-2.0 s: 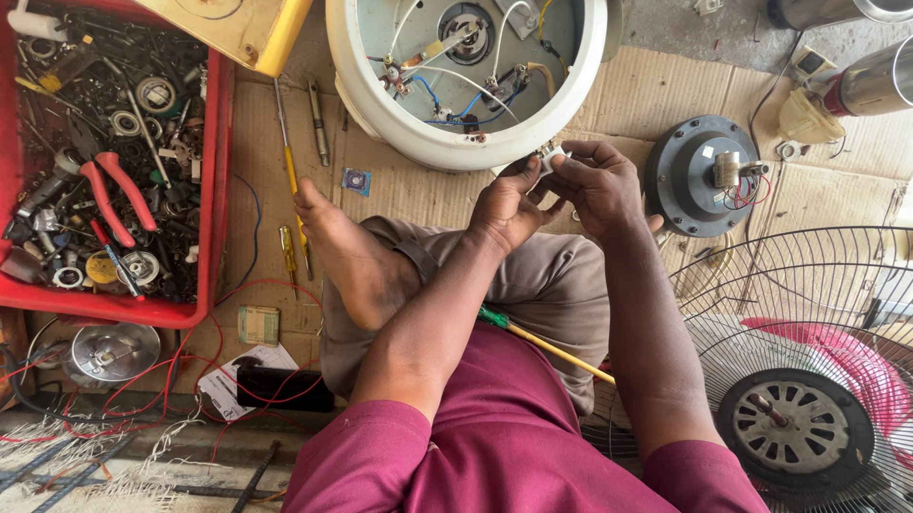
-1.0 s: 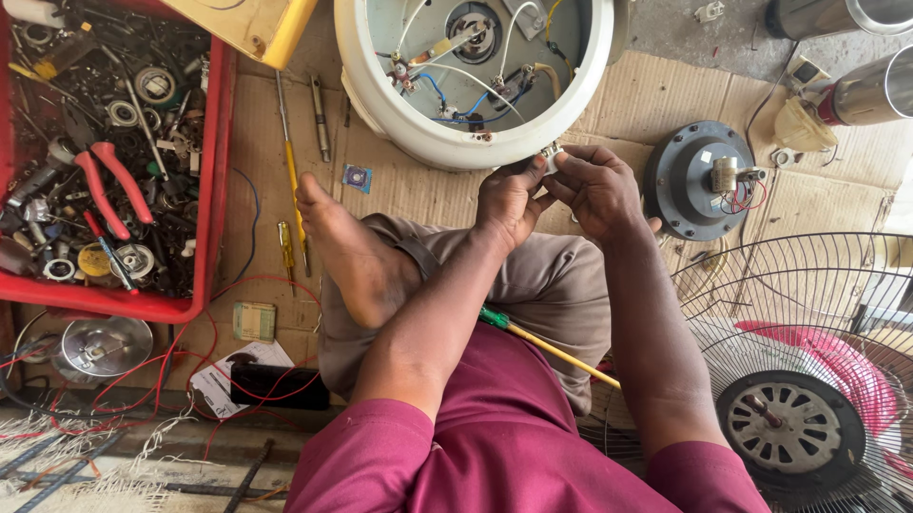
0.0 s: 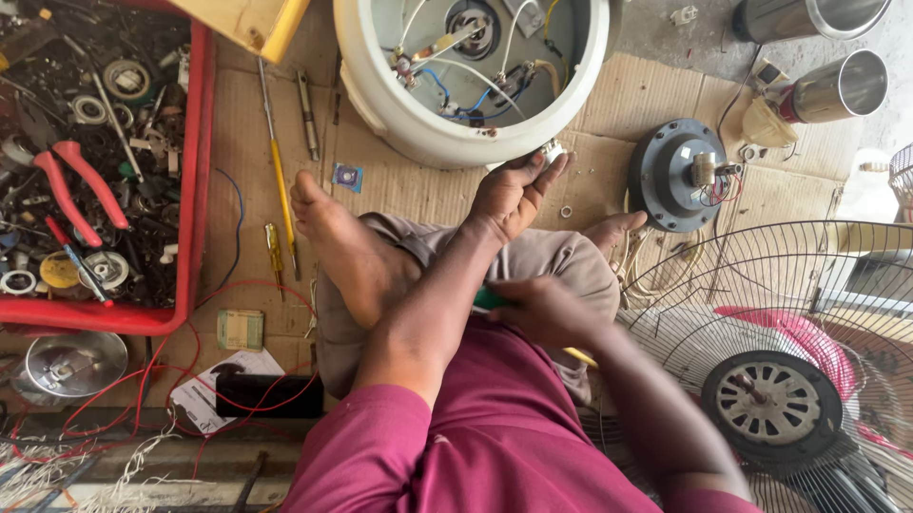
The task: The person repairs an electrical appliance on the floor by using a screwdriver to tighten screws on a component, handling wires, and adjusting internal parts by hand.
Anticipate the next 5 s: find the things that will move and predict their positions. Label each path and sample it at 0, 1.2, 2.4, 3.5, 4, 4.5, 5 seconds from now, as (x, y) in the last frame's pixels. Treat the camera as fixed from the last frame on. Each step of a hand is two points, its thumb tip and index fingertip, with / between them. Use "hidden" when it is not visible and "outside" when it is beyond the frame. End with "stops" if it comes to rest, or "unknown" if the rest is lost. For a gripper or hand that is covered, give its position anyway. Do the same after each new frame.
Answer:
long screwdriver with green handle and yellow shaft: (573, 353) (755, 237) (556, 320) stops
left hand: (539, 157)/(546, 145) (539, 160)/(543, 147) (527, 148)/(524, 140) (519, 148)/(516, 141) stops
right hand: (492, 315)/(486, 296) (702, 259)/(700, 215) (547, 162)/(553, 127) (544, 161)/(549, 130) stops

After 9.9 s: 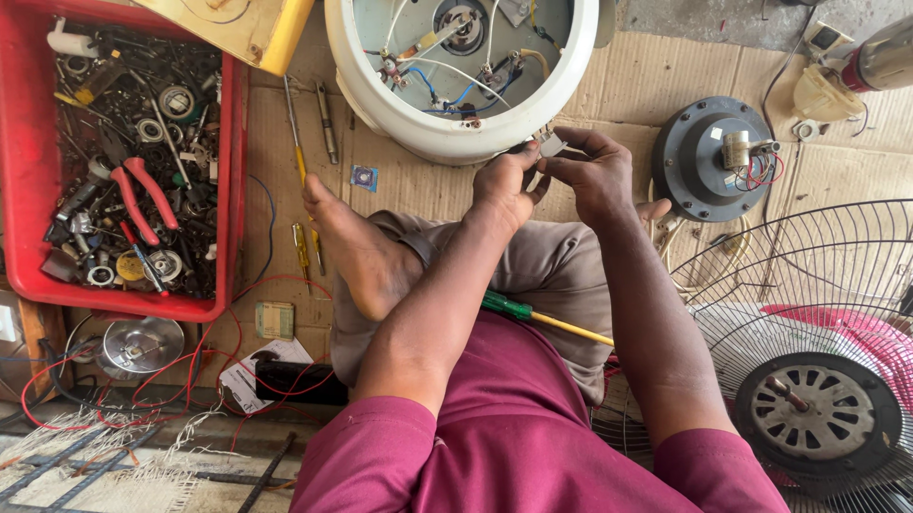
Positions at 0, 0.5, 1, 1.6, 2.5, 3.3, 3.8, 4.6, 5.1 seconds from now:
white round rice cooker body: (461, 54) (461, 54) (461, 54) (495, 29) (482, 80) (573, 57) (524, 79) (518, 78) (515, 79)
long screwdriver with green handle and yellow shaft: (562, 326) (562, 326) (562, 326) (656, 354) (900, 218) (768, 220) (673, 255) (657, 240) (656, 239)
left hand: (533, 145)/(530, 140) (539, 145)/(533, 139) (426, 130)/(408, 147) (440, 100)/(437, 104) (515, 170)/(541, 165) (660, 40)/(657, 15) (656, 90)/(631, 88) (648, 90)/(614, 84) (642, 90)/(608, 90)
right hand: (546, 164)/(556, 133) (549, 164)/(558, 133) (580, 237)/(572, 221) (515, 317)/(501, 287) (788, 333)/(819, 299) (752, 330)/(768, 306) (683, 353)/(691, 334) (672, 341)/(677, 324) (674, 342)/(679, 326)

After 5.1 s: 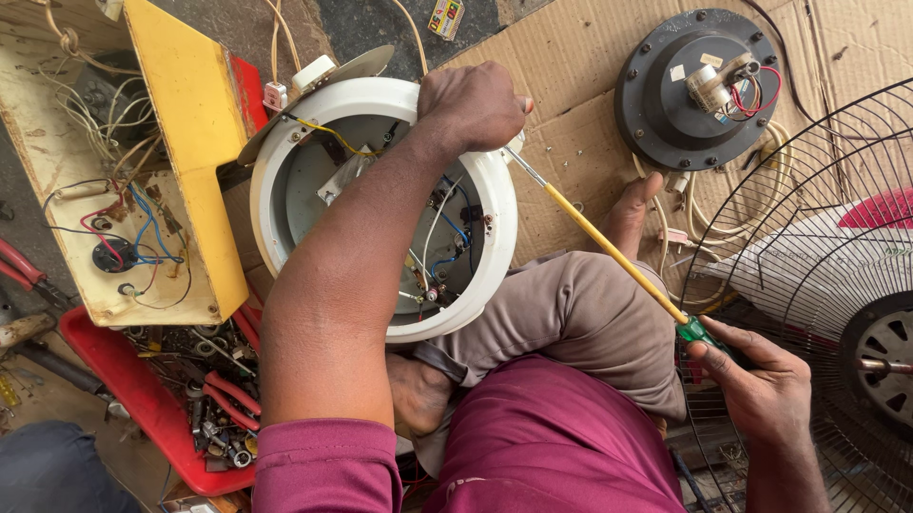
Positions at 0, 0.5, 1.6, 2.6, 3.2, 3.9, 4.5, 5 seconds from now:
long screwdriver with green handle and yellow shaft: (623, 262) (615, 260) (603, 280) (608, 267) (603, 276) (611, 272) (617, 268) (605, 282)
left hand: (528, 107)/(497, 120) (530, 112)/(499, 123) (528, 118)/(495, 126) (528, 118)/(495, 126) (520, 122)/(495, 129) (514, 108)/(502, 119) (521, 99)/(499, 96) (537, 103)/(512, 103)
right hand: (700, 351)/(705, 323) (692, 341)/(696, 327) (673, 341)/(645, 361) (682, 348)/(685, 337) (654, 361)/(663, 337) (682, 353)/(676, 335) (695, 344)/(681, 332) (662, 374)/(653, 352)

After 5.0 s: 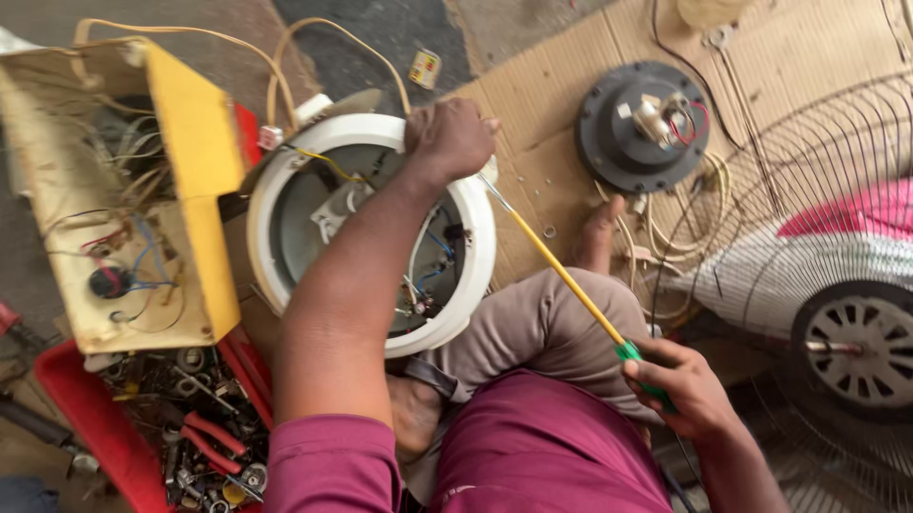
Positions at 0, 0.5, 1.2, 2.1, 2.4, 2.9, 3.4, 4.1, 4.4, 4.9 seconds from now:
white round rice cooker body: (371, 234) (346, 228) (349, 219) (305, 176) (304, 174) (305, 178) (311, 181) (353, 125) (349, 118) (346, 118)
long screwdriver with green handle and yellow shaft: (573, 286) (567, 334) (554, 353) (591, 265) (574, 258) (571, 258) (581, 252) (641, 225) (643, 226) (647, 212)
left hand: (498, 124)/(477, 127) (417, 208)/(417, 198) (400, 281)/(325, 326) (343, 215)/(297, 182) (419, 219)/(402, 190) (428, 212)/(403, 199) (431, 213)/(409, 202) (489, 198)/(451, 183) (458, 191)/(446, 180) (457, 191)/(437, 177)
right hand: (633, 368)/(624, 350) (643, 395)/(623, 372) (638, 407)/(618, 368) (680, 346)/(675, 311) (655, 331)/(653, 297) (653, 323)/(649, 292) (667, 305)/(665, 282) (698, 300)/(688, 275) (702, 296)/(690, 270) (738, 273)/(709, 268)

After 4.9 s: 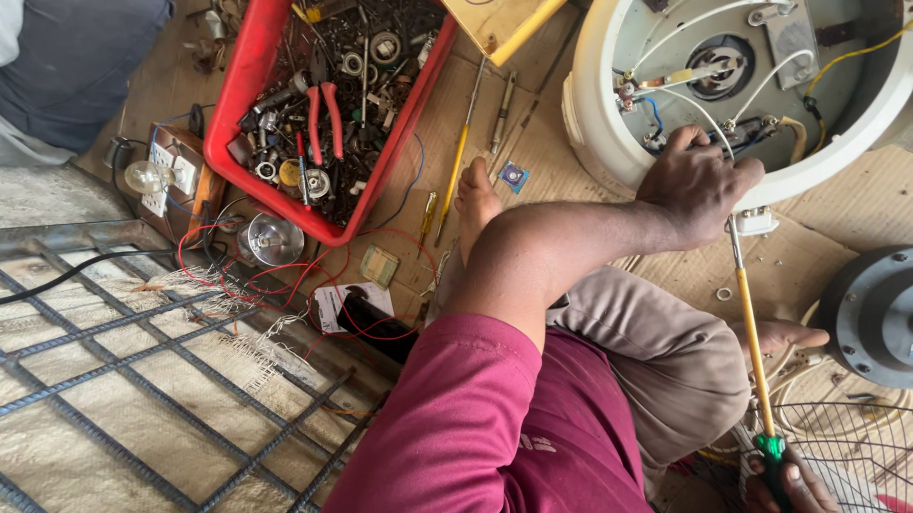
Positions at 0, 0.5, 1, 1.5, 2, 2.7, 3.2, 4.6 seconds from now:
white round rice cooker body: (739, 77) (702, 94) (635, 122) (633, 119) (633, 101) stops
long screwdriver with green handle and yellow shaft: (756, 363) (721, 333) (686, 341) (676, 352) (703, 355) (685, 357) (689, 354) (700, 347)
left hand: (727, 207)/(739, 182) (718, 204)/(720, 167) (654, 188)/(674, 185) (652, 211)/(669, 191) (649, 215)/(665, 189) (646, 210)/(667, 187) (638, 205)/(663, 185) (648, 209)/(668, 184)
right hand: (793, 466)/(762, 443) (750, 440)/(736, 420) (714, 432)/(701, 416) (720, 436)/(683, 441) (798, 457)/(751, 433) (730, 443)/(697, 443) (731, 442)/(697, 441) (738, 436)/(716, 422)

